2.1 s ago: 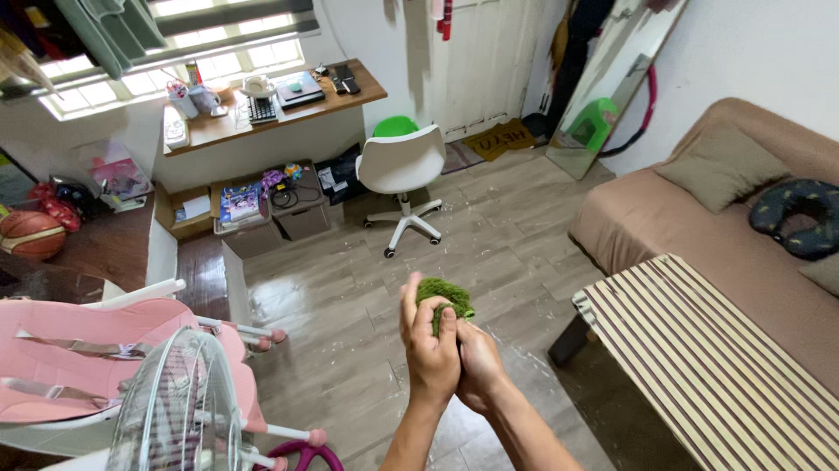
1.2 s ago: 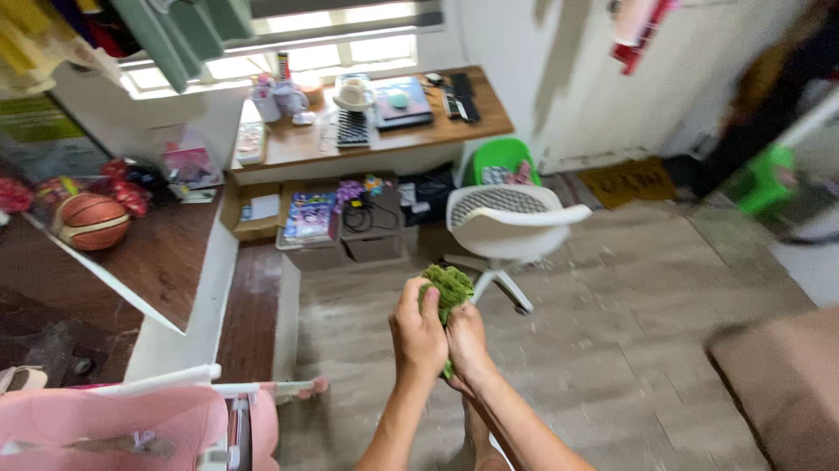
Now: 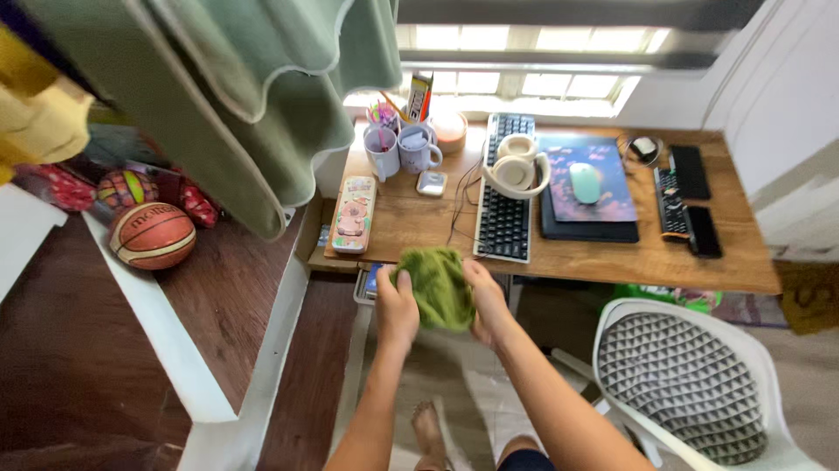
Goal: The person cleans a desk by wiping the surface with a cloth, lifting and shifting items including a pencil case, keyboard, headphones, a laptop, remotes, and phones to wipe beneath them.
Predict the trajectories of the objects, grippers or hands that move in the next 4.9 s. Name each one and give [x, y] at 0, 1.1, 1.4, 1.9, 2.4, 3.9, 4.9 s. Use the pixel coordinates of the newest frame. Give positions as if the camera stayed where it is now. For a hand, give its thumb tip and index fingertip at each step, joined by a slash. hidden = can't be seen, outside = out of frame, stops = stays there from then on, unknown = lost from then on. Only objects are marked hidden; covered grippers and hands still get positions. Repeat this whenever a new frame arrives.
green cloth: [437, 287] [406, 219] [430, 239] [423, 237] [418, 232] [443, 187] [429, 185]
small square compact mirror: [431, 183] [431, 183] [431, 183] [431, 183] [431, 183] [460, 220] [464, 221]
left hand: [404, 270]/[398, 264] [429, 229]/[424, 213] [450, 260]/[448, 242] [437, 252]/[435, 238] [437, 253]/[437, 237] [439, 183]/[435, 176] [418, 177]/[421, 179]
right hand: [468, 264]/[453, 262] [476, 256]/[462, 242] [488, 251]/[476, 238] [488, 247]/[479, 240] [492, 230]/[484, 227] [479, 219]/[452, 225] [489, 213]/[452, 220]

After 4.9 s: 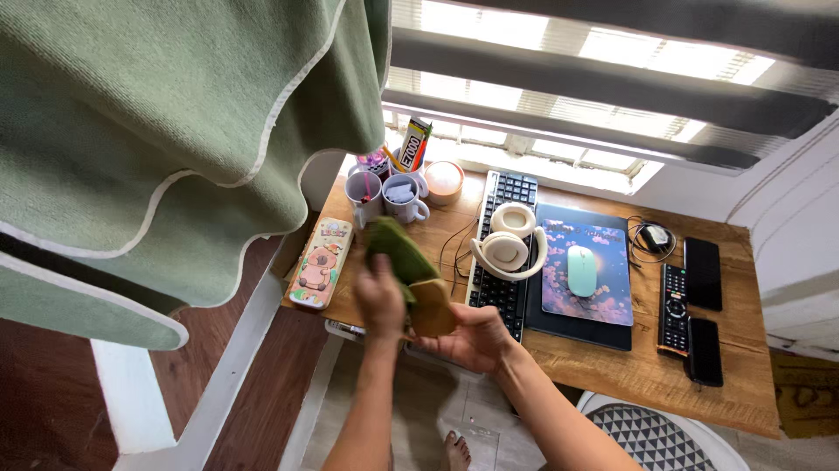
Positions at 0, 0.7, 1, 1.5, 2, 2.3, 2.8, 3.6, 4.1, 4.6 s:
green cloth: [397, 258] [400, 273] [440, 284] [420, 264] [426, 272] [383, 272] [387, 241] [424, 283] [401, 282] [388, 269]
small square compact mirror: [430, 307] [421, 292] [418, 284] [415, 275] [412, 267] [425, 238] [432, 210] stops
left hand: [385, 249]/[390, 247] [397, 273]/[396, 261] [442, 303]/[447, 284] [413, 281]/[411, 257] [409, 291]/[421, 273] [389, 286]/[381, 264] [401, 261]/[388, 236] [421, 312]/[429, 284] [399, 312]/[410, 294] [400, 289]/[392, 261]
right hand: [458, 311]/[418, 300] [426, 306]/[422, 278] [437, 309]/[431, 287] [427, 287]/[414, 280] [434, 278]/[426, 274] [435, 248]/[429, 242] [435, 234]/[440, 217] [451, 318]/[511, 295] [452, 321]/[513, 290] [447, 318]/[505, 293]

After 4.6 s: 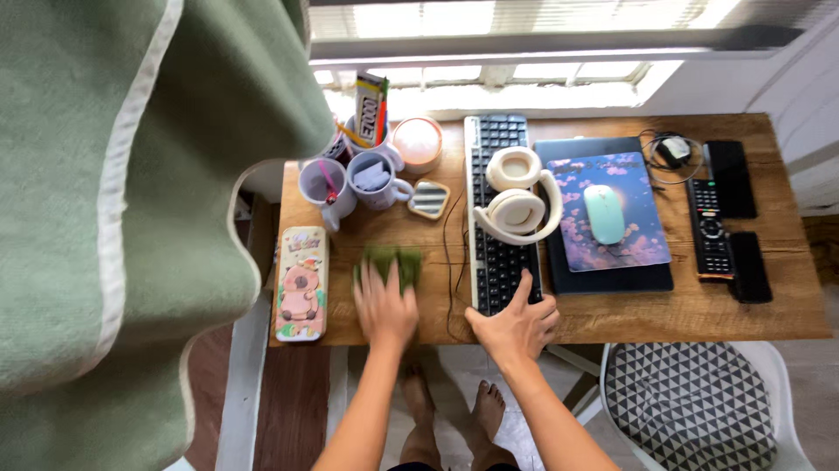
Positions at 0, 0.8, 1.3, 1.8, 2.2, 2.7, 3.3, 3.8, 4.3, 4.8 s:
green cloth: [389, 271] [305, 321] [327, 305] [311, 236] [318, 243] hidden hidden [298, 249] [388, 301] [389, 242]
capybara pencil case: [302, 284] [322, 281] [374, 310] [420, 291] [418, 293] [412, 290] [407, 293] [402, 300] [320, 288] [315, 270]
left hand: [409, 290]/[392, 260] [282, 264]/[273, 248] [339, 325]/[326, 305] [334, 254]/[315, 232] [333, 266]/[323, 240] [303, 187]/[297, 172] [306, 189]/[308, 168] [320, 276]/[323, 252] [380, 338]/[371, 323] [407, 263]/[402, 233]
right hand: [470, 312]/[529, 269] [331, 298]/[349, 266] [379, 320]/[385, 303] [424, 308]/[430, 290] [424, 306]/[430, 289] [418, 300]/[428, 282] [411, 303]/[419, 283] [410, 311]/[413, 290] [330, 296]/[328, 289] [321, 276]/[334, 268]

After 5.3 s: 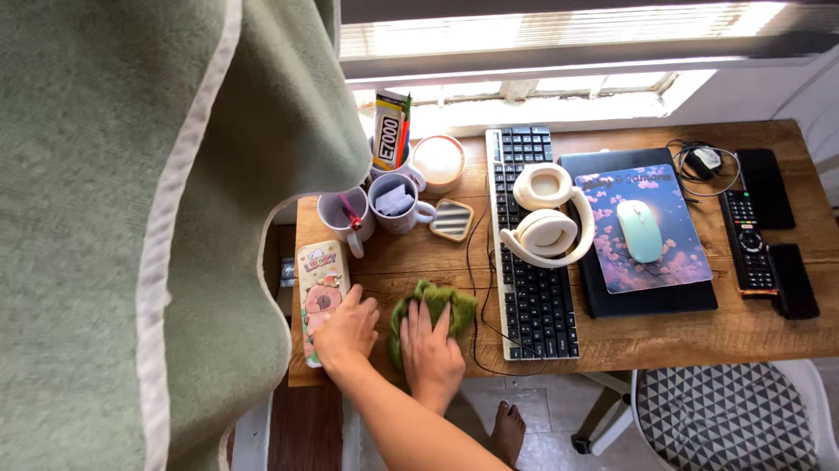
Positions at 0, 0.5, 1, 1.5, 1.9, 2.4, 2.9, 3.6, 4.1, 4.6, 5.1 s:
green cloth: [433, 318] [434, 311] [442, 298] [409, 352] [408, 348] [407, 344] [448, 328] [405, 300] stops
black and white wired keyboard: [531, 242] [531, 242] [531, 242] [531, 242] [516, 261] [515, 262] [541, 255] [521, 269] [534, 264] [632, 263] [651, 264]
cream headphones: [547, 216] [547, 216] [547, 216] [547, 216] [533, 230] [534, 229] [569, 223] [549, 241] [563, 236] [663, 235] [687, 235]
left hand: [448, 338]/[446, 305] [446, 336]/[447, 302] [456, 322]/[456, 290] [434, 366]/[419, 336] [433, 366]/[420, 334] [431, 364]/[419, 330] [465, 352]/[463, 315] [483, 277]/[466, 246] [471, 260]/[473, 256] [587, 242]/[587, 238] [607, 249]/[611, 229]
right hand: [327, 323]/[356, 287] [335, 315]/[355, 283] [487, 334]/[562, 289] [497, 343]/[570, 278] [501, 326]/[556, 292] [549, 300]/[542, 310] [575, 300]/[567, 314] [560, 310]/[554, 322] [574, 308]/[567, 313] [675, 312]/[666, 318] [693, 310]/[676, 318]

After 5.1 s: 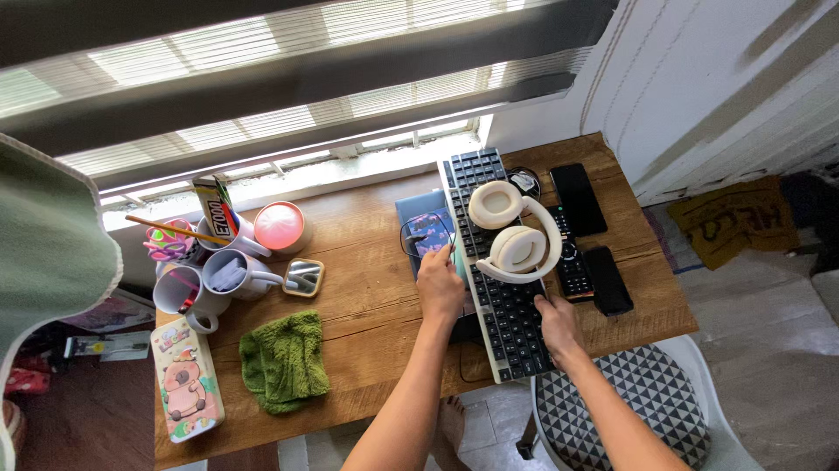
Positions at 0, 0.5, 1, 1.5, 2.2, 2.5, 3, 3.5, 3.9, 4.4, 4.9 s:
green cloth: [285, 361] [285, 361] [291, 356] [359, 234] [360, 265] [354, 216] [341, 334] [329, 360] [344, 360] [359, 377] hidden
black and white wired keyboard: [497, 264] [516, 263] [513, 256] [509, 259] [516, 254] stops
cream headphones: [515, 233] [535, 232] [529, 228] stops
left hand: [450, 263]/[451, 244] [486, 259]/[468, 230] [314, 362]/[284, 348] [387, 242]/[355, 227] [390, 271]/[375, 248] [382, 227]/[367, 200] [370, 347]/[348, 317] [349, 383]/[339, 347] [372, 380]/[357, 347] [386, 392]/[373, 359] [428, 452]/[421, 440]
right hand: [537, 296]/[531, 305] [557, 293]/[554, 298] [551, 285]/[552, 287] [544, 288]/[557, 269] [528, 299]/[548, 273] [445, 288]/[434, 262] [388, 356]/[384, 316] [384, 361]/[384, 329] [399, 401]/[395, 370] [466, 432]/[464, 421] [478, 405]/[472, 401]

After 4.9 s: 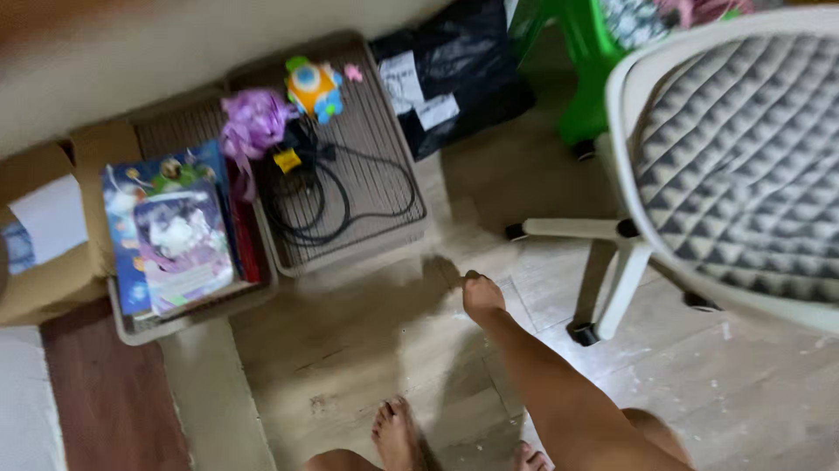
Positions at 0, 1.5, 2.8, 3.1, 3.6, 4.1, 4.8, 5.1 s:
green cloth: hidden [318, 206] [15, 26] outside outside outside [8, 78] outside
left hand: [391, 357]/[380, 343] [291, 301]/[244, 148] [132, 25]/outside outside outside outside [113, 129]/[91, 29] outside
right hand: [470, 290]/[462, 286] [382, 202]/[373, 190] outside outside unknown

